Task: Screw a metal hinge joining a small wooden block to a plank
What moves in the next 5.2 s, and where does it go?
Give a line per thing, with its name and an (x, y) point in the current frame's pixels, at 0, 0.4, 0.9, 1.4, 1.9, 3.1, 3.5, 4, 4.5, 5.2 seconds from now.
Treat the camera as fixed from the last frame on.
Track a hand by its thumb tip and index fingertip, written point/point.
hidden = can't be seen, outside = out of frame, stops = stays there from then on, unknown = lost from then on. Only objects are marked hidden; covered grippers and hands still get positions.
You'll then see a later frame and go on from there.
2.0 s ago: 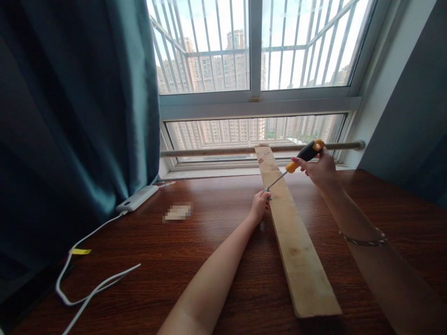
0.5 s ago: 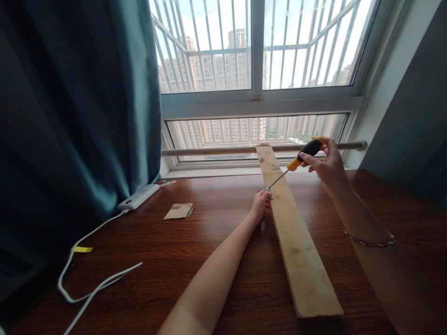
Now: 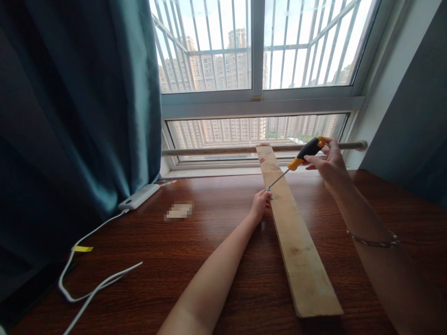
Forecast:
yellow and black screwdriver: (297, 163) (296, 162) (299, 165) (306, 165) (299, 169) (295, 168) (298, 169) (294, 168) (295, 167) (284, 192)
left hand: (271, 193)/(272, 196) (271, 193)/(272, 196) (271, 193)/(272, 196) (271, 193)/(272, 198) (271, 191)/(268, 202) (271, 192)/(264, 205) stops
right hand: (301, 155)/(315, 141) (303, 154)/(319, 138) (304, 151)/(319, 147) (310, 147)/(326, 146) (301, 151)/(316, 148) (296, 156)/(318, 140) (301, 156)/(314, 140) (300, 156)/(312, 138) (303, 155)/(317, 136) (293, 156)/(300, 158)

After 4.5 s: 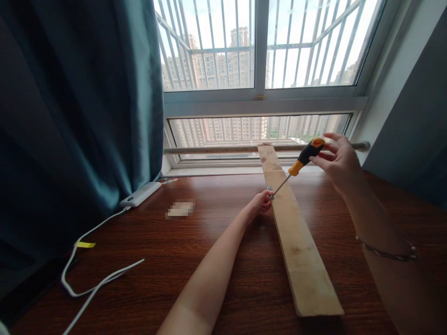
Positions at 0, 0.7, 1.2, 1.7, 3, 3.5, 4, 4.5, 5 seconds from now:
yellow and black screwdriver: (298, 167) (286, 192) (308, 180) (302, 177) (302, 173) (298, 168) (297, 165) (302, 167) (300, 168)
left hand: (272, 193)/(265, 204) (272, 193)/(265, 204) (272, 193)/(265, 205) (272, 193)/(264, 204) (272, 193)/(265, 203) (272, 192)/(265, 203) (272, 192)/(265, 204) (271, 190)/(267, 201) (271, 191)/(272, 196)
right hand: (305, 155)/(320, 136) (296, 156)/(302, 158) (337, 144)/(341, 137) (300, 163)/(308, 166) (303, 157)/(312, 159) (308, 156)/(317, 139) (303, 153)/(315, 141) (305, 153)/(316, 144) (302, 154)/(311, 146)

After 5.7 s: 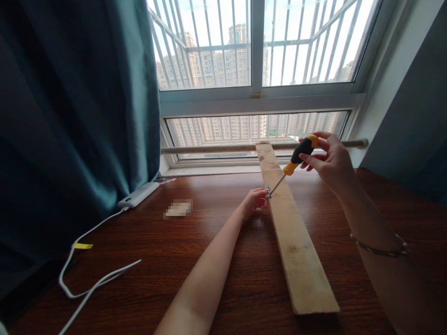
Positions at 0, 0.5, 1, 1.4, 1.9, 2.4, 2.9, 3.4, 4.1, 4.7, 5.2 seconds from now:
right hand: (301, 156)/(308, 134) (296, 156)/(309, 135) (301, 156)/(309, 131) (298, 158)/(305, 133) (293, 164)/(296, 135) (292, 161)/(296, 136) (288, 159)/(300, 141) (292, 159)/(305, 135) (296, 156)/(310, 130) (293, 158)/(309, 134) (290, 158)/(305, 138)

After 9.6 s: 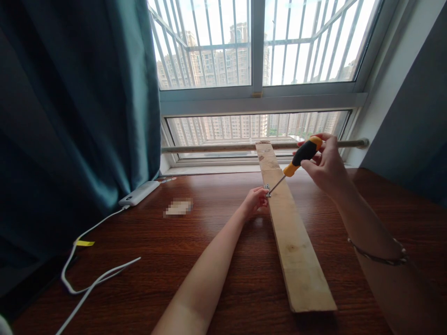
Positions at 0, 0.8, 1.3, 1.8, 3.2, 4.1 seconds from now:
yellow and black screwdriver: (293, 167) (295, 166) (297, 168) (294, 166) (284, 167) (288, 170)
right hand: (297, 159)/(309, 136) (298, 156)/(310, 137) (299, 152)/(320, 137) (299, 160)/(312, 137) (289, 161)/(302, 130) (291, 164)/(308, 136)

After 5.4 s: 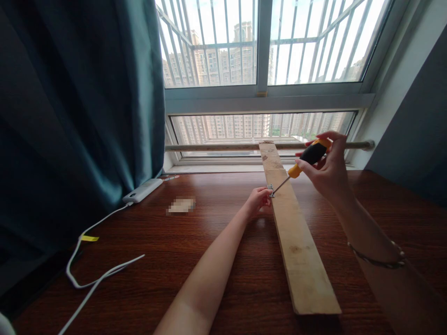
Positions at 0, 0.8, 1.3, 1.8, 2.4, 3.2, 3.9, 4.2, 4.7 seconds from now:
yellow and black screwdriver: (298, 168) (325, 164) (319, 197) (317, 206) (313, 196) stops
small metal screw: hidden (272, 195) (272, 195) (272, 195) (272, 195) (272, 193) (279, 178) (273, 184) (270, 188)
right hand: (298, 163)/(316, 135) (330, 141)/(348, 126) (303, 186)/(305, 183) (303, 196)/(307, 189) (300, 184)/(305, 180) (273, 196)/(273, 192) (280, 177)/(280, 176) (274, 182)/(275, 179) (271, 187)/(272, 185)

